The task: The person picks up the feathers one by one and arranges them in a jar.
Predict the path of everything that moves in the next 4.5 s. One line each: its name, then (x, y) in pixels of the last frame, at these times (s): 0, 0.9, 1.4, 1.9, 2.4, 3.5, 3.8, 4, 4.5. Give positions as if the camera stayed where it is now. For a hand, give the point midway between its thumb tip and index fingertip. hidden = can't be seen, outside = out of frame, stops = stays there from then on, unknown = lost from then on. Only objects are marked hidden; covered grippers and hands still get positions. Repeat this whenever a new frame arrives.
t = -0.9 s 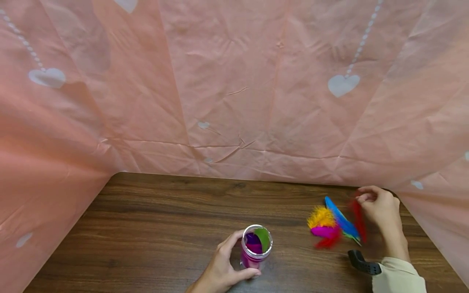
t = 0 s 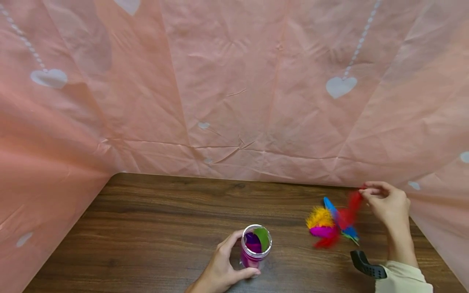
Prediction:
fluffy red feather: (351, 211) (340, 211) (336, 213) (329, 211) (326, 211) (325, 208) (318, 208) (315, 208) (309, 207)
right hand: (366, 187) (358, 185) (352, 184) (342, 184) (339, 182) (335, 181) (329, 179) (326, 179) (319, 177)

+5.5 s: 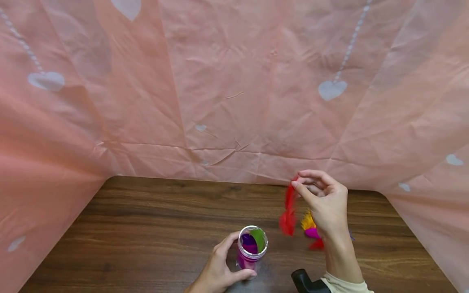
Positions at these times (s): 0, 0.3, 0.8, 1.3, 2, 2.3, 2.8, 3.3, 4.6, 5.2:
fluffy red feather: (289, 209) (284, 210) (281, 210) (272, 210) (259, 213) (258, 213) (256, 215) (257, 216) (262, 226) (256, 234)
right hand: (299, 180) (294, 182) (291, 181) (283, 182) (269, 184) (267, 185) (265, 186) (265, 185) (271, 197) (262, 206)

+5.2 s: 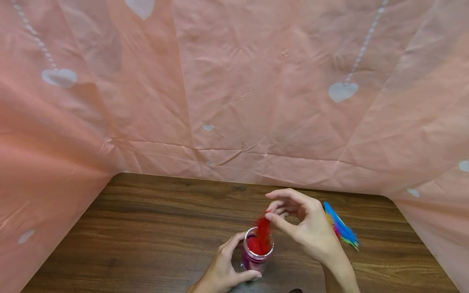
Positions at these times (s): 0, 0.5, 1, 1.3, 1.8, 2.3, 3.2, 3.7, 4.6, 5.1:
right hand: (270, 207) (276, 201) (294, 194) (295, 202) (295, 210) (301, 209) (321, 209) (318, 219) (316, 249) (318, 252)

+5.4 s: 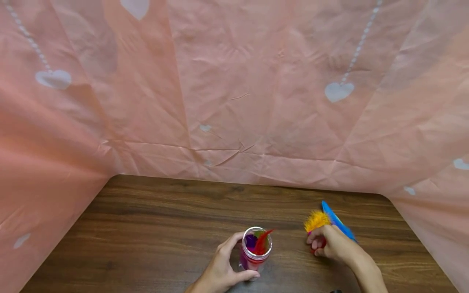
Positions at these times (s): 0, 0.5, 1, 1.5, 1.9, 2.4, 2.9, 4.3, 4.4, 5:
slim red feather: (322, 245) (322, 245) (321, 247) (322, 248) (320, 247) (331, 232) (330, 240) (327, 239) (325, 238) (325, 233)
right hand: (316, 250) (314, 249) (316, 248) (317, 250) (316, 248) (319, 223) (325, 217) (326, 213) (326, 212) (328, 209)

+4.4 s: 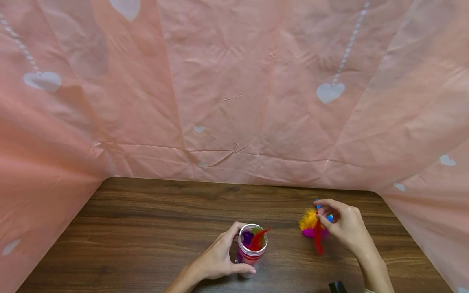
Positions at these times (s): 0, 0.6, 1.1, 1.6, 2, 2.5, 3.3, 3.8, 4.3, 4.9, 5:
slim red feather: (318, 235) (317, 230) (315, 221) (313, 215) (313, 215) (311, 214) (306, 209) (304, 209) (300, 208) (292, 205) (291, 204)
right hand: (320, 210) (321, 207) (324, 199) (327, 192) (328, 191) (328, 189) (320, 184) (319, 183) (313, 181) (305, 179) (302, 179)

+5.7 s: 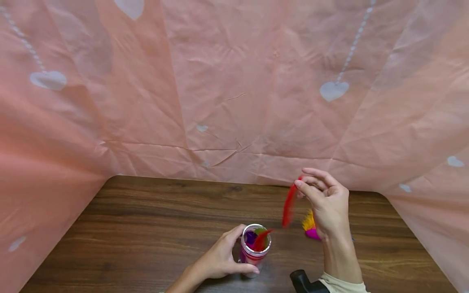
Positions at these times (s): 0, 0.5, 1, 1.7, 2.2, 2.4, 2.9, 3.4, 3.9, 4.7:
slim red feather: (289, 203) (284, 196) (273, 194) (257, 206) (255, 215) (255, 218) (253, 226) stops
right hand: (301, 176) (297, 169) (285, 167) (266, 177) (265, 185) (265, 189) (264, 198) (264, 203) (270, 199) (300, 198)

